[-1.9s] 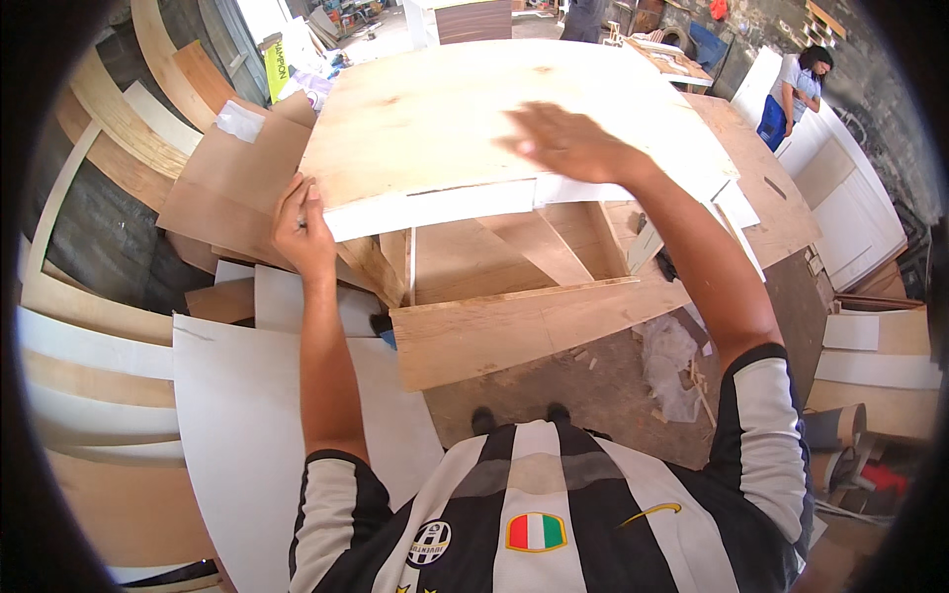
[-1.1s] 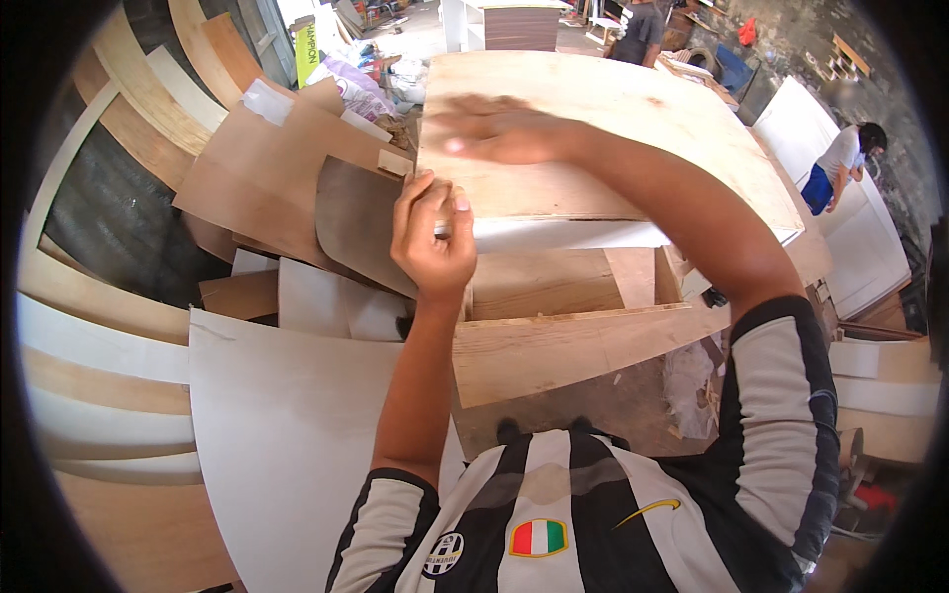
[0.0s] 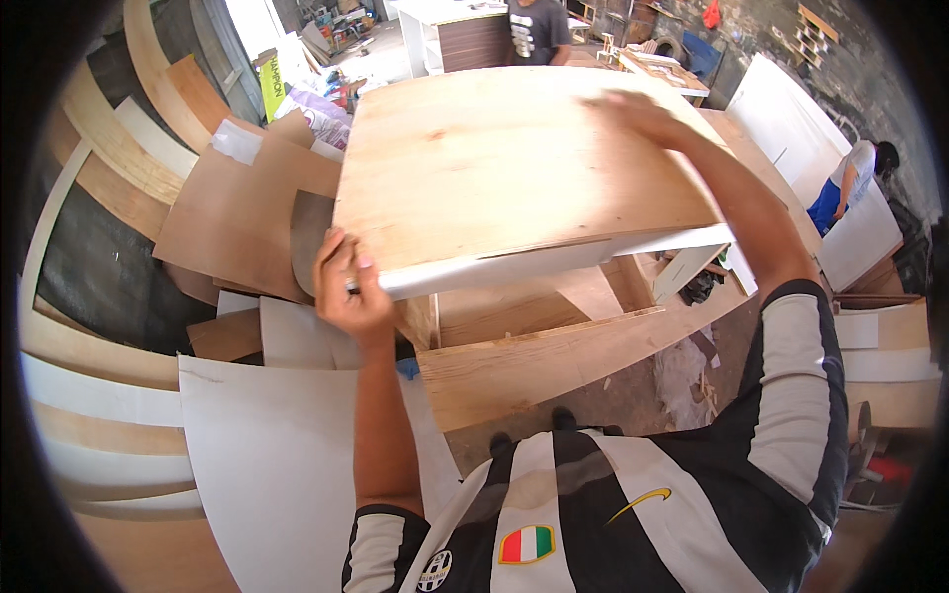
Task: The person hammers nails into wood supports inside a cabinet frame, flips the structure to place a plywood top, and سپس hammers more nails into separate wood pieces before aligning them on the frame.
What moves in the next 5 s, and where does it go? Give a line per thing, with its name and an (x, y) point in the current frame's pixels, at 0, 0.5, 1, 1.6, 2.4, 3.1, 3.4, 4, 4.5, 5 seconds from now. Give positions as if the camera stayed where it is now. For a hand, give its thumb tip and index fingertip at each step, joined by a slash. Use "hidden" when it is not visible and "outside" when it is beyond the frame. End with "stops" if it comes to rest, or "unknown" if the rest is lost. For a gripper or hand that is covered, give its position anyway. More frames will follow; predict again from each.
large plywood top panel: (519, 163) (539, 160) (524, 162) (489, 161) (531, 159) (555, 173) (579, 176) (582, 172) (544, 173) (553, 173)
left hand: (361, 256)/(355, 243) (347, 259)/(343, 245) (352, 259)/(346, 247) (361, 255)/(356, 247) (350, 257)/(346, 244) (293, 287)/(316, 252) (298, 275)/(310, 244) (299, 274)/(312, 247) (317, 270)/(330, 243) (343, 302)/(349, 270)
right hand: (610, 107)/(604, 95) (644, 91)/(628, 94) (482, 97)/(495, 77) (388, 110)/(395, 88) (670, 115)/(672, 99) (774, 203)/(761, 200) (753, 199)/(750, 197) (753, 194)/(748, 193) (756, 196)/(750, 195) (757, 179)/(750, 173)

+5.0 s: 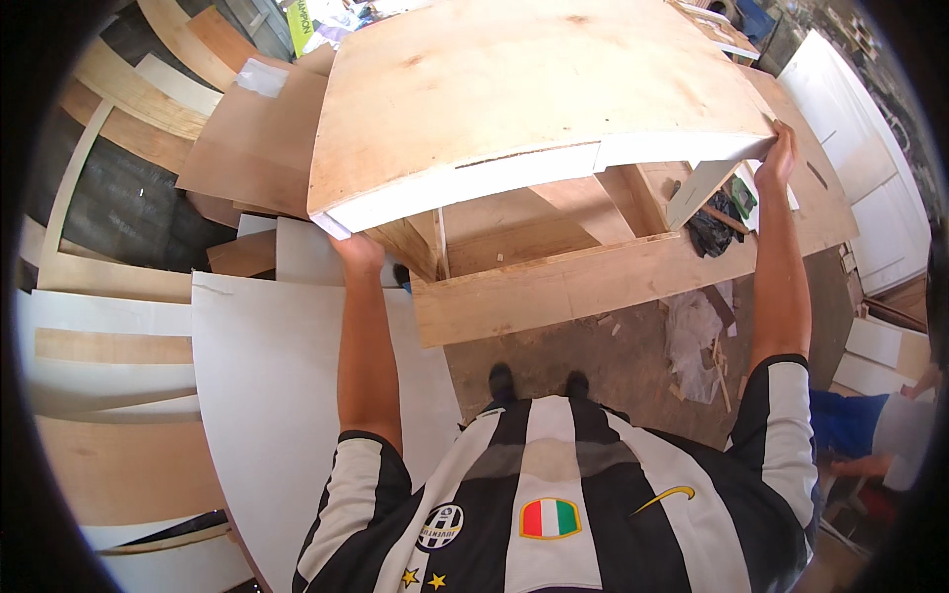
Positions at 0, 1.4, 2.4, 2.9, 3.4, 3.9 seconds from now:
large plywood top panel: (526, 83) (540, 85) (545, 85) (545, 83) (551, 80) (539, 82)
left hand: (323, 206)/(335, 179) (329, 187)/(352, 170) (339, 216)/(359, 196) (353, 229)/(370, 209) (356, 228)/(372, 207) (363, 229)/(380, 208)

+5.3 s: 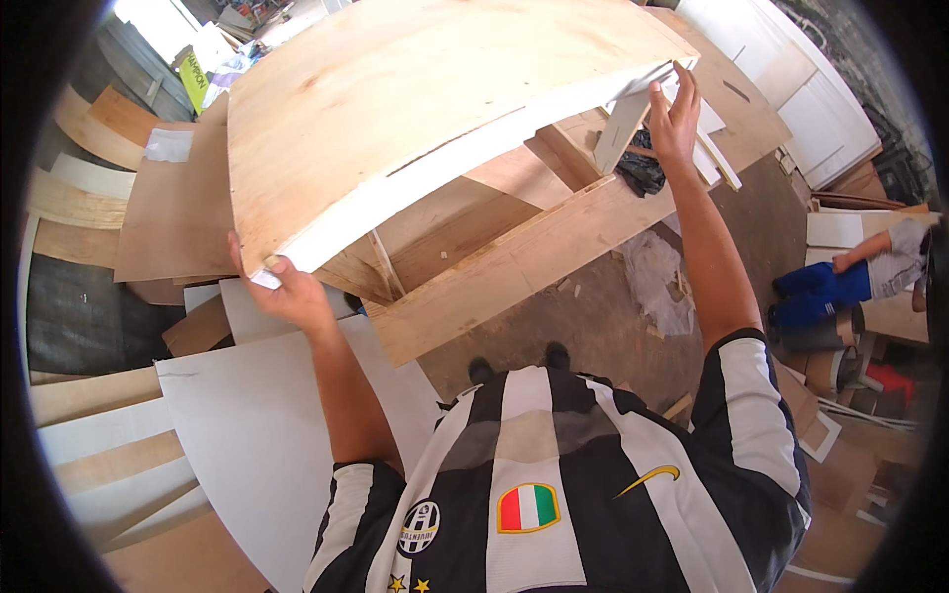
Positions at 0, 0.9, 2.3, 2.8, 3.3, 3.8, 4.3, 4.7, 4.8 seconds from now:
large plywood top panel: (423, 86) (762, 81) (579, 34) (599, 25) (711, 29) (799, 106) (854, 224) stops
wooden-handled hammer: (641, 151) (641, 151) (627, 154) (628, 151) (654, 194) (691, 304) (703, 418) (674, 485) (657, 499)
left hand: (270, 253)/(235, 235) (328, 160)/(304, 142) (364, 153)/(344, 149) (364, 146)/(345, 143) (404, 113)/(385, 115) (420, 101)/(391, 105) (611, 255)/(597, 234) (662, 352)/(650, 343) (660, 354)/(648, 345)
right hand: (652, 83)/(676, 64) (650, 251)/(659, 239) (638, 166)/(637, 156) (632, 164)/(639, 163) (652, 215)/(656, 217) (682, 327)/(689, 316) (686, 427)/(690, 425) (654, 484)/(657, 486) (639, 497)/(641, 501)

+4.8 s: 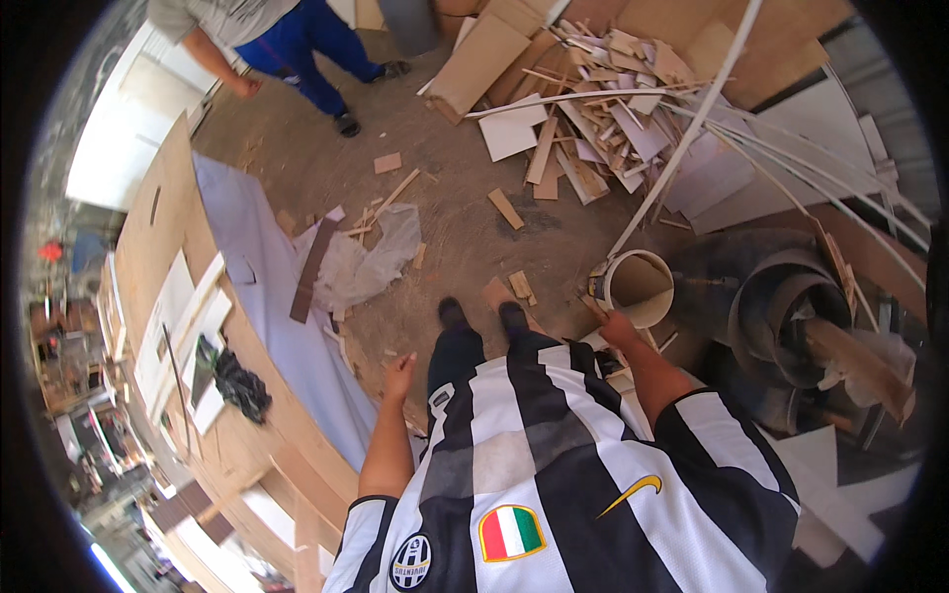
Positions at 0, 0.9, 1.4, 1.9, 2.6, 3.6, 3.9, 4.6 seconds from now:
wooden-handled hammer: (601, 314) (602, 245) (575, 184) (554, 161) (556, 158) (512, 94) (433, 168) (281, 339)
short wood strip with one white face: (541, 150) (541, 150) (541, 150) (542, 151) (543, 166) (493, 157) (424, 219) (303, 358)
left hand: (412, 354)/(408, 355) (458, 202)/(452, 212) (564, 176)/(561, 191) (544, 156)/(535, 162) (544, 159)/(535, 164) (493, 160)/(511, 163) (406, 236)/(437, 229) (332, 394)/(333, 388)
right hand: (598, 328)/(605, 318) (587, 260)/(593, 261) (560, 186)/(559, 188) (543, 173)/(551, 172) (546, 172)/(552, 176) (491, 112)/(495, 113) (412, 159)/(420, 158) (256, 325)/(260, 329)

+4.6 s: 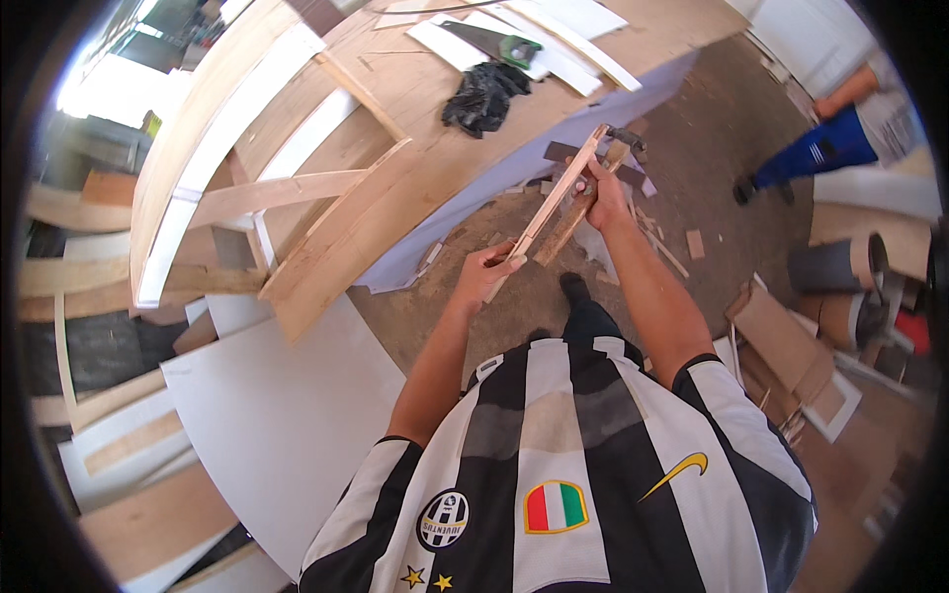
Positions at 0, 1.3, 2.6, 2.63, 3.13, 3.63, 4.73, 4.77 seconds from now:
wooden-handled hammer: (583, 202) (445, 199) (520, 184) (519, 184) (505, 192) (501, 194) stops
short wood strip with one white face: (549, 211) (413, 233) (472, 168) stops
left hand: (519, 259)/(519, 250) (443, 285)/(441, 280) (495, 214)/(470, 220) stops
right hand: (588, 158)/(582, 160) (418, 183)/(420, 186) (515, 189)/(518, 180) (513, 190)/(517, 181) (504, 198)/(500, 183) (501, 199)/(496, 181) stops

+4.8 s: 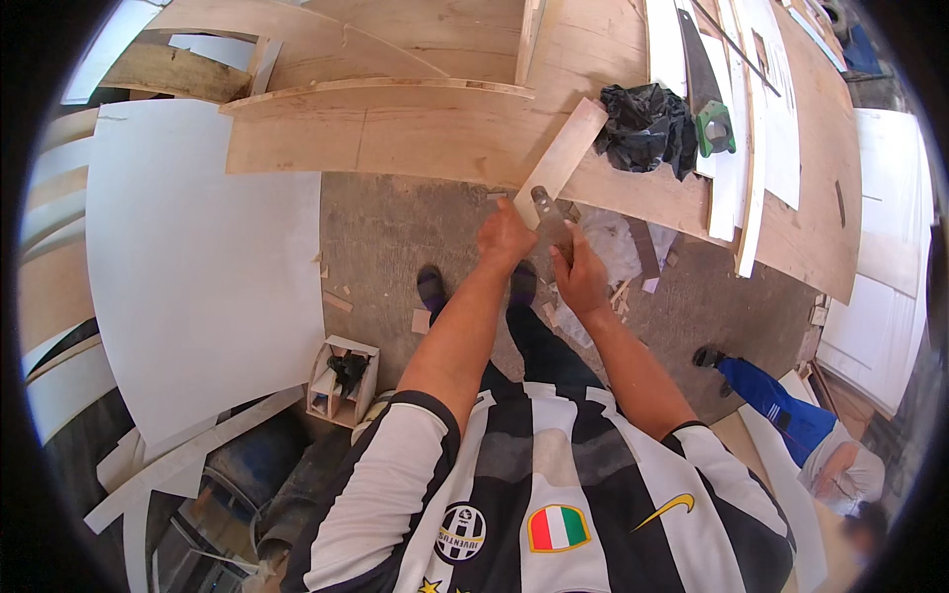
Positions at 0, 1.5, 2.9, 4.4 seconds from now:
wooden-handled hammer: (560, 237) (576, 235) (566, 232) (554, 217)
right hand: (552, 250)/(569, 223) (565, 245)/(552, 217) (561, 244)/(567, 213) (557, 222)/(565, 197)

